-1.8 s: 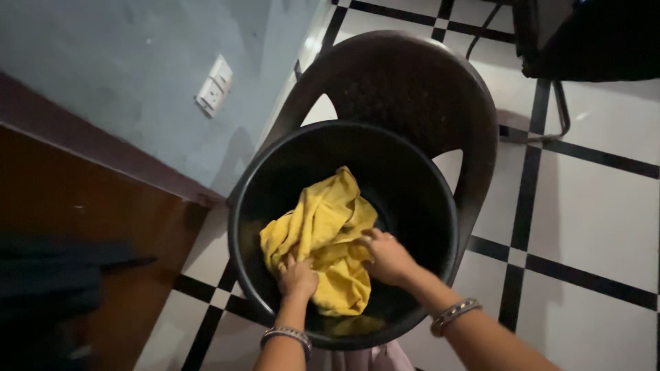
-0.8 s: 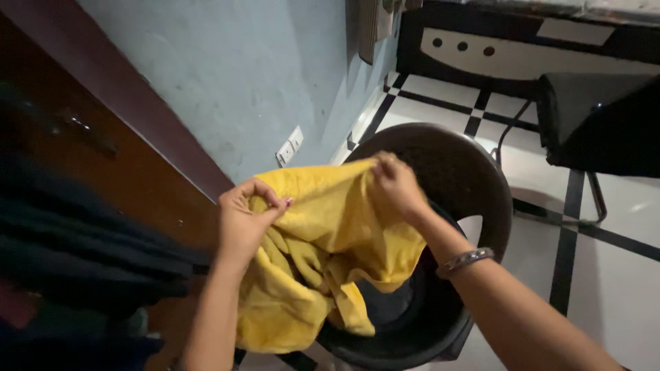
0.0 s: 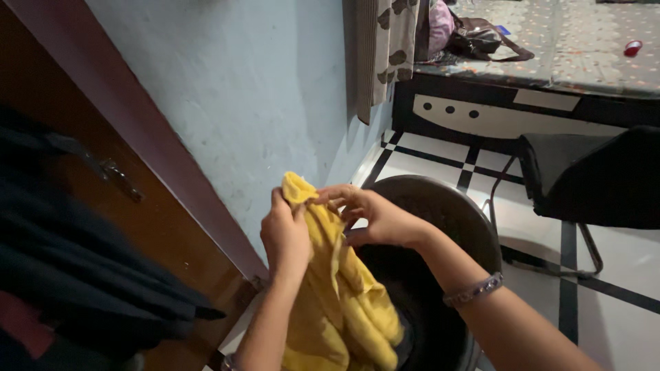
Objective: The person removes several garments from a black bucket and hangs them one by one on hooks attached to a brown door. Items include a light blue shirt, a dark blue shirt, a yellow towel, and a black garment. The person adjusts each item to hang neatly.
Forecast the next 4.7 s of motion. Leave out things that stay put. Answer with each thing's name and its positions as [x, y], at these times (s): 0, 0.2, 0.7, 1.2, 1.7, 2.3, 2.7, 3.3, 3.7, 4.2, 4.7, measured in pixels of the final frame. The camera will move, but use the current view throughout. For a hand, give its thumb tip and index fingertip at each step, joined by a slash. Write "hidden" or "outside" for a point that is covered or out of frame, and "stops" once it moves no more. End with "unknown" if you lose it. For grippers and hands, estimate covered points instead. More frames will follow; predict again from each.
yellow towel: [332, 294] [325, 291] [351, 290] [282, 246] [287, 218] outside outside outside outside outside outside
left hand: [303, 202]/[291, 194] [308, 193]/[295, 193] [338, 203]/[315, 177] [205, 97]/[206, 93] [234, 116]/[230, 99] unknown
right hand: [345, 245]/[317, 206] [337, 223]/[323, 201] [321, 174]/[321, 156] [306, 184]/[307, 164] [211, 82]/[215, 72] outside outside unknown

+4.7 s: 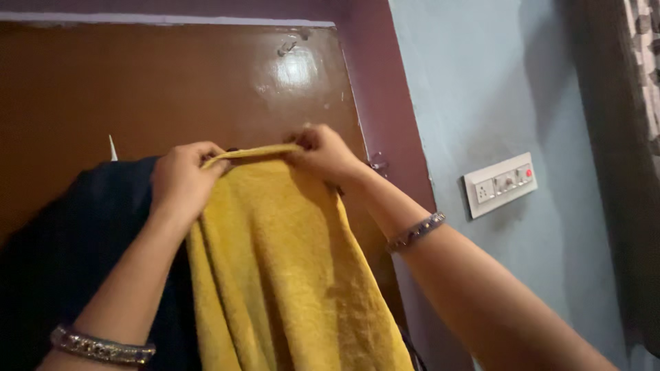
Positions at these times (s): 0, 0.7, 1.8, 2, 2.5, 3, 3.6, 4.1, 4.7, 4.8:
yellow towel: [289, 268] [254, 264] [269, 289] [274, 289] [271, 281] [267, 274] [262, 270] [264, 268] [241, 256] [247, 259]
left hand: [238, 160]/[230, 156] [213, 158]/[216, 157] [217, 152]/[215, 153] [218, 164]/[216, 157] [215, 169]/[214, 163] [213, 170]/[211, 164] [210, 168]/[210, 160] [212, 169]/[209, 163] [200, 191]/[201, 188] [201, 184]/[203, 183]
right hand: [288, 155]/[284, 146] [241, 155]/[231, 150] [244, 158]/[241, 154] [248, 155]/[246, 165] [253, 169]/[244, 183] [259, 182]/[257, 189] [288, 217]/[286, 238] [281, 197]/[294, 185] [220, 150]/[225, 134] [221, 149]/[227, 141]

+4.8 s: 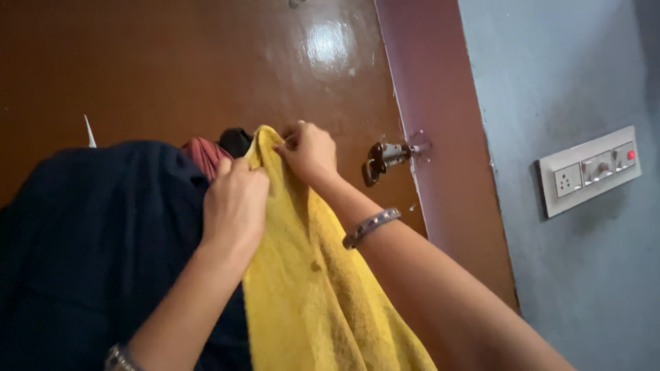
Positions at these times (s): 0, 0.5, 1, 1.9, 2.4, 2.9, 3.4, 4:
yellow towel: [315, 278] [311, 260] [314, 275] [326, 279] [365, 301] [361, 320] [342, 275] [263, 261]
black garment: hidden hidden hidden hidden [283, 142] [283, 142] [283, 142] [330, 224]
left hand: [257, 189]/[259, 187] [257, 149]/[253, 153] [257, 159]/[251, 152] [256, 168]/[250, 129] [306, 206]/[288, 179] [295, 201]/[285, 192] [266, 148]/[272, 148] [124, 127]/[141, 126]
right hand: [275, 143]/[282, 131] [275, 121]/[266, 116] [269, 133]/[259, 121] [283, 133]/[301, 116] [277, 150]/[280, 135] [276, 143]/[273, 133] [288, 155]/[289, 165] [256, 133]/[263, 122]

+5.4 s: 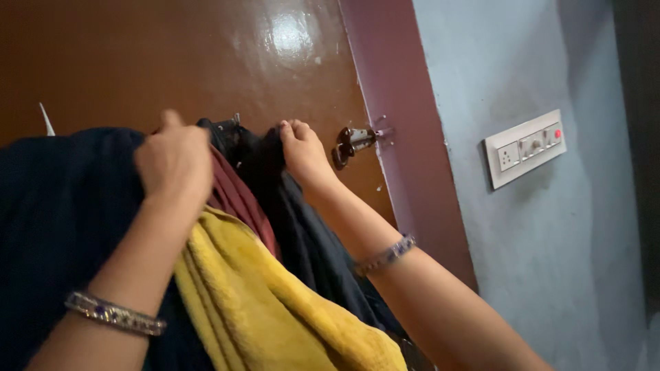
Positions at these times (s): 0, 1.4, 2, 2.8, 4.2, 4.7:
yellow towel: [263, 309] outside outside outside outside outside
black garment: [304, 237] [417, 256] [493, 296] [500, 259] [495, 295] [440, 276]
left hand: [203, 133]/[196, 139] [411, 228]/[410, 232] [467, 250]/[470, 243] [427, 163]/[442, 169] [469, 242]/[416, 210] [335, 199]/[333, 197]
right hand: [286, 124]/[279, 131] [399, 140]/[398, 167] [434, 189]/[429, 185] [487, 187]/[485, 157] [443, 116]/[415, 57] [434, 115]/[428, 92]

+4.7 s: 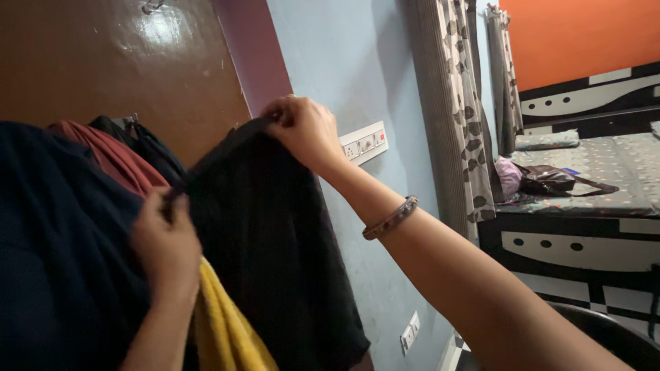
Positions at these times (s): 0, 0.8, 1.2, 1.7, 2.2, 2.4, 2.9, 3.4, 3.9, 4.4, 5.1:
yellow towel: [225, 330] [72, 337] [48, 316] [49, 305] [45, 312] [53, 315] [69, 328] [96, 309] [118, 281] [135, 266] [87, 270]
black garment: [273, 247] [168, 268] [128, 251] [121, 242] [111, 250] [113, 251] [115, 252] [152, 255] [152, 255] hidden hidden
left hand: [184, 192]/[185, 192] [45, 159]/[36, 151] outside outside [2, 147]/outside [11, 160]/[7, 162] [20, 185]/[24, 191] [64, 139]/[53, 148] [63, 129]/[47, 151] [13, 149]/[24, 152] outside
right hand: [268, 130]/[264, 113] [78, 157]/[93, 133] [79, 127]/[63, 119] [59, 118]/[30, 120] [73, 150]/[50, 141] [90, 184]/[83, 173] [98, 178]/[108, 166] [74, 189]/[66, 165] [107, 162]/[112, 155] [111, 160]/[103, 153] [47, 115]/[22, 97]

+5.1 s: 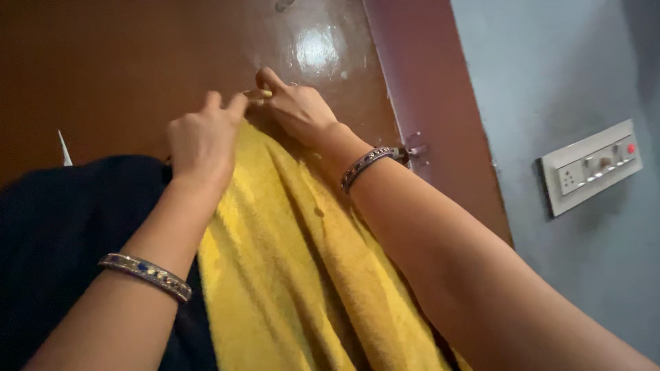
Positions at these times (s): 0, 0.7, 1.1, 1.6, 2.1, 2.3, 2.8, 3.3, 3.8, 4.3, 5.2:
yellow towel: [304, 263] [303, 256] [304, 261] [295, 264] [303, 283] [311, 286] [314, 298] [313, 300] [302, 297] [243, 260] [226, 271]
left hand: [224, 119]/[232, 109] [212, 138]/[212, 137] [226, 156]/[217, 145] [225, 152]/[229, 112] [232, 183]/[239, 144] [237, 212]/[238, 168] [256, 245]/[243, 203] [258, 242]/[236, 204] [227, 150]/[234, 143] [112, 105]/[125, 123] [124, 133]/[129, 117]
right hand: [269, 109]/[253, 93] [275, 125]/[267, 118] [284, 150]/[282, 132] [295, 161]/[281, 173] [328, 195]/[312, 195] [342, 207]/[331, 214] [300, 239]/[309, 188] [282, 208]/[302, 161] [245, 159]/[240, 127] [193, 101]/[169, 96] [207, 149]/[210, 151]

